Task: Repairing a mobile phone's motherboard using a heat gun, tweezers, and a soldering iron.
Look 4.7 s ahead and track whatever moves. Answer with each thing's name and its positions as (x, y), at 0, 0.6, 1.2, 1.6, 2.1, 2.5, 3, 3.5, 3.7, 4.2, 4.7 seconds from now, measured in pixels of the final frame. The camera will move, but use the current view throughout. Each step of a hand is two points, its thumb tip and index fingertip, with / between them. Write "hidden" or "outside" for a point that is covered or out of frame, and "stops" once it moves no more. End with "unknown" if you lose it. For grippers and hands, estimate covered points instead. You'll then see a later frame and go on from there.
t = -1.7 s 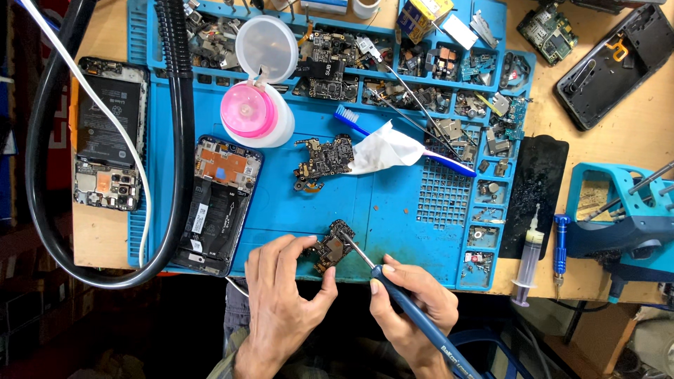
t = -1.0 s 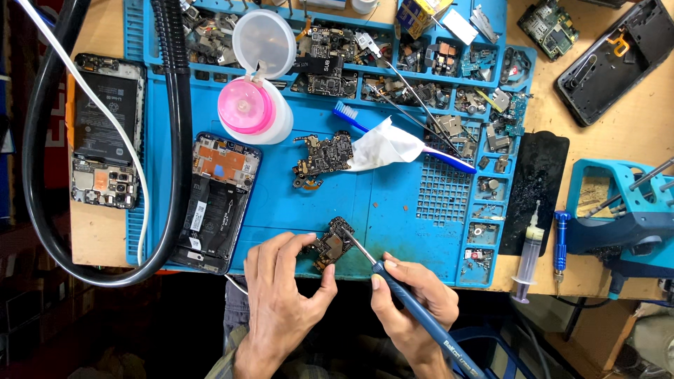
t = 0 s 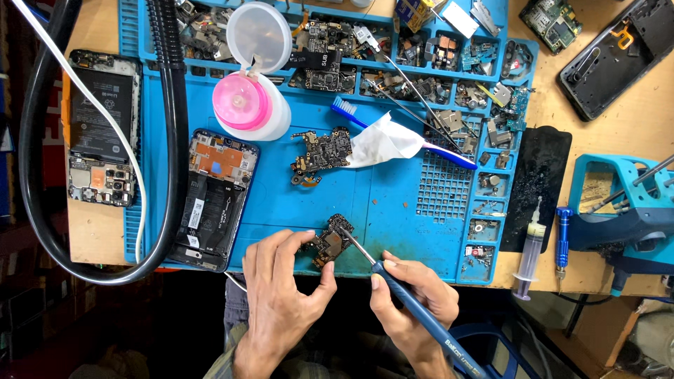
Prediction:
blue-handled soldering iron: (414, 307) (415, 305) (415, 304) (419, 307) (412, 310) (410, 307) (410, 308) (443, 307) (442, 309) (442, 308) (452, 310)
left hand: (328, 263)/(309, 234) (328, 263)/(309, 234) (329, 262)/(310, 234) (331, 263)/(309, 235) (334, 261)/(313, 232) (333, 261)/(313, 233) (334, 262)/(313, 234) (317, 264)/(312, 234) (313, 264)/(315, 234) (309, 261)/(312, 227) (347, 269)/(305, 241)
right hand: (375, 278)/(387, 266) (376, 276)/(389, 262) (377, 275)/(391, 262) (386, 279)/(398, 271) (375, 279)/(389, 269) (372, 276)/(386, 266) (374, 278)/(388, 267) (403, 287)/(413, 271) (401, 291)/(405, 277) (394, 289)/(399, 277) (406, 286)/(415, 273)

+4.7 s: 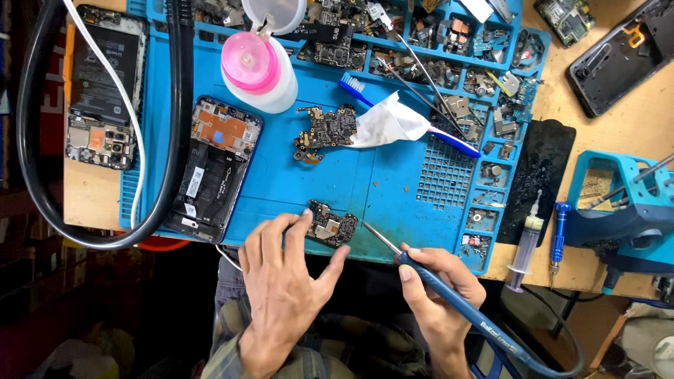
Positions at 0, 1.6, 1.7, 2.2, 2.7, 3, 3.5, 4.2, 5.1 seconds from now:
blue-handled soldering iron: (448, 294) (442, 319) (440, 317) (433, 294) (436, 302) (442, 313) (420, 267) (387, 270) (386, 274)
small phone motherboard with metal shield: (331, 225) (369, 326) (375, 320) (332, 207) (331, 210) (333, 214) (323, 204) stops
left hand: (346, 248)/(306, 217) (323, 343)/(327, 309) (323, 349)/(327, 301) (340, 242)/(310, 187) (334, 236)/(313, 185) (335, 240)/(314, 190) (329, 227)/(312, 184) (323, 212)/(316, 194) (326, 221)/(307, 193)
right hand: (403, 269)/(413, 256) (448, 353)/(411, 323) (448, 349)/(411, 324) (422, 289)/(423, 258) (405, 271)/(417, 259) (408, 274)/(421, 263) (404, 264)/(414, 251) (415, 274)/(407, 273) (415, 279)/(400, 279)

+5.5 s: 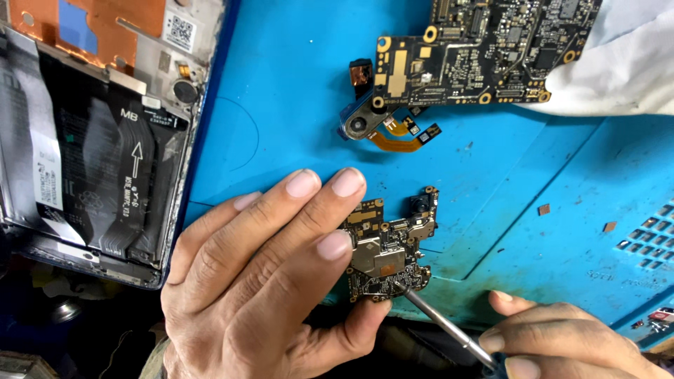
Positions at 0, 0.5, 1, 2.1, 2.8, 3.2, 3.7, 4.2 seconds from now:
blue-handled soldering iron: (467, 341) (467, 344) (468, 344) (469, 343) (470, 342) (468, 345) (473, 346) outside
left hand: (387, 309)/(347, 230) (389, 306)/(347, 228) (389, 308)/(344, 225) (391, 305)/(342, 224) (395, 303)/(339, 219) (392, 301)/(338, 221) (388, 304)/(344, 228) (391, 314)/(326, 244)
right hand: outside/(496, 364) outside/(496, 360) outside/(498, 366) outside/(496, 363) outside/(500, 363) outside/(500, 369) outside/(509, 376) outside

